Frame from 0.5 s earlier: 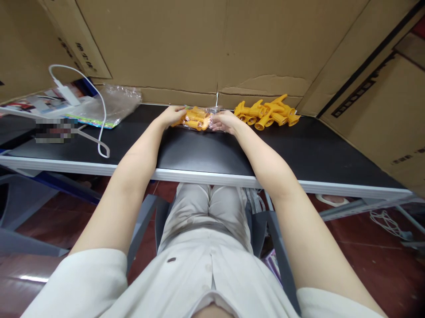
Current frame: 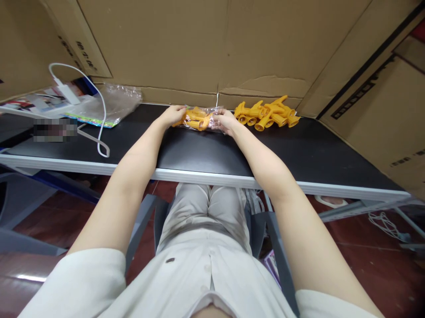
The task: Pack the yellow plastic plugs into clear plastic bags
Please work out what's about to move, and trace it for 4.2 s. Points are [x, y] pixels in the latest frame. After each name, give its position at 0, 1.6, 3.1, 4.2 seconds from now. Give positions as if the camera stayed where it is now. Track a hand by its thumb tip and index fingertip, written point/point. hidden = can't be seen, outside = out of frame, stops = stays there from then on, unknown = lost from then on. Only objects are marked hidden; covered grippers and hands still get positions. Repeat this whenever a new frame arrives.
clear plastic bag full of yellow plugs: [197, 119] [198, 127] [199, 135] [195, 136]
left hand: [185, 110]/[188, 109] [178, 110]/[182, 109] [182, 119]/[182, 116] [189, 111]/[190, 106]
right hand: [211, 119]/[214, 112] [220, 116]/[221, 113] [223, 122]/[217, 118] [208, 119]/[212, 118]

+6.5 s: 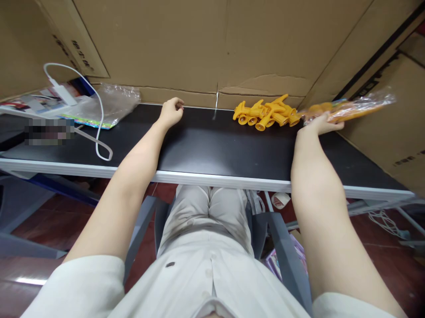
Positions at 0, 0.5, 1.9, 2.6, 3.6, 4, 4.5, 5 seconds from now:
clear plastic bag full of yellow plugs: [345, 110] [325, 123] [298, 122] [307, 125] [302, 124] stops
pile of yellow plastic plugs: [266, 114] [260, 114] [247, 112] stops
left hand: [182, 112]/[184, 106] [181, 115]/[184, 108] [181, 113]/[186, 108] [182, 115]/[187, 109] [182, 118]/[188, 112] [182, 118]/[189, 116] [182, 119]/[189, 117] [165, 113]/[159, 104]
right hand: [324, 121]/[340, 121] [315, 123]/[314, 124] [292, 111]/[297, 109] [278, 123]/[280, 119] [270, 97]/[265, 88] [229, 118]/[224, 113] [223, 129]/[221, 118] [228, 127]/[222, 121]

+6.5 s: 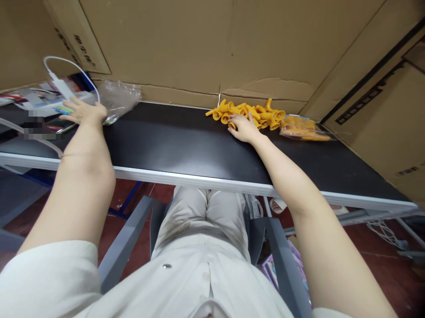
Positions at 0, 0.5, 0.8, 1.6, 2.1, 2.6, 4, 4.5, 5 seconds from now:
clear plastic bag with colorful header: [110, 101] [109, 100] [109, 97] [172, 99] [172, 105] [177, 112] [183, 106] [194, 121] [196, 122]
yellow plastic plug: hidden hidden hidden hidden hidden [228, 117] [213, 107] [202, 125] [196, 123]
left hand: [100, 102]/[68, 98] [120, 111]/[109, 105] [112, 90]/[106, 87] [173, 116]/[175, 121] [165, 119]/[169, 125] [168, 120]/[169, 121] [210, 110]/[212, 109] [197, 104]/[195, 107] [177, 118]/[174, 116]
right hand: [230, 129]/[225, 124] [230, 129]/[225, 124] [230, 129]/[226, 124] [229, 128]/[225, 123] [228, 109]/[230, 98] [225, 111]/[227, 105] [210, 112]/[215, 107] [210, 124]/[205, 121] [203, 131]/[204, 128]

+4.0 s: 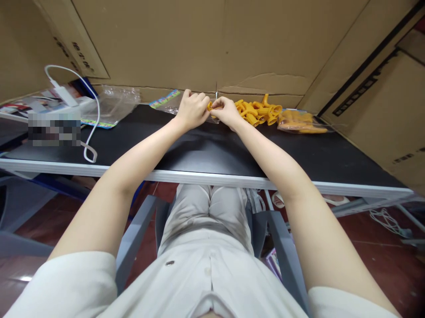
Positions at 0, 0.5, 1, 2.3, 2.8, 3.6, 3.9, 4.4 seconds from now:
clear plastic bag with colorful header: [181, 106] [192, 121] [194, 121] [202, 116] [188, 116] [183, 117] [183, 117] [184, 121]
yellow plastic plug: [210, 106] [200, 124] [194, 122] [193, 112] [176, 114] [178, 120] [177, 120] [184, 122]
left hand: [207, 108]/[209, 107] [194, 104]/[193, 107] [175, 119]/[173, 117] [186, 107]/[182, 106] [163, 111]/[161, 105] [171, 117]/[173, 118] [170, 118]/[171, 119] [175, 120]/[177, 119]
right hand: [207, 111]/[212, 106] [208, 122]/[203, 120] [201, 129]/[203, 127] [202, 116]/[202, 116] [206, 117]/[205, 117] [225, 120]/[219, 116] [221, 117]/[219, 114] [197, 133]/[190, 125]

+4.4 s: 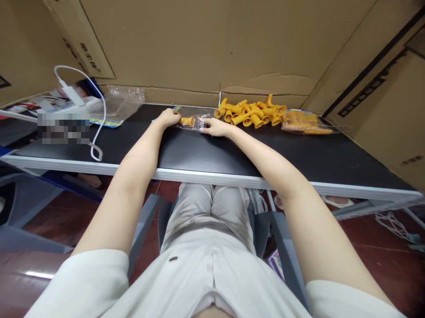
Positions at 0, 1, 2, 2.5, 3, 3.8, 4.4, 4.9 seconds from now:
clear plastic bag with colorful header: [187, 120] [180, 121] [178, 117] [178, 117] [179, 118] [190, 121] stops
yellow plastic plug: [187, 121] [178, 125] [174, 122] [173, 121] [174, 122] [183, 125] stops
yellow plastic plug: hidden [220, 108] [225, 105] [222, 105] [209, 112] [200, 116] [190, 114] [189, 114]
left hand: [178, 120]/[180, 119] [176, 116]/[177, 117] [171, 116]/[169, 114] [168, 116]/[169, 116] [172, 116]/[173, 116] [182, 111]/[187, 111] [178, 107]/[186, 108] [176, 105]/[179, 110]
right hand: [200, 132]/[193, 124] [180, 125]/[178, 126] [215, 118]/[217, 110] [231, 102]/[230, 97] [214, 108]/[214, 100] [209, 124]/[207, 120] [202, 123]/[200, 112] [201, 124]/[199, 121]

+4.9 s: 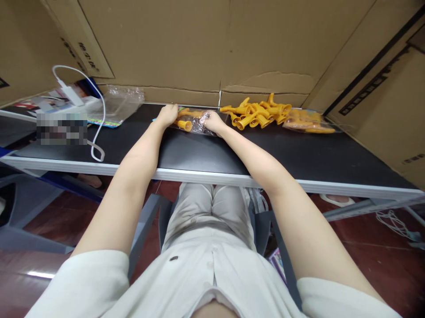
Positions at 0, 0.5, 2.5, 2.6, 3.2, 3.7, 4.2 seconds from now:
yellow plastic plug: hidden [244, 105] [228, 86] [222, 96] [209, 118] [208, 114] [206, 114]
right hand: [202, 123]/[199, 121] [201, 125]/[195, 122] [226, 93]/[226, 95] [218, 91]/[219, 90] [217, 113]/[214, 113] [218, 117]/[216, 115] [218, 118]/[215, 114]

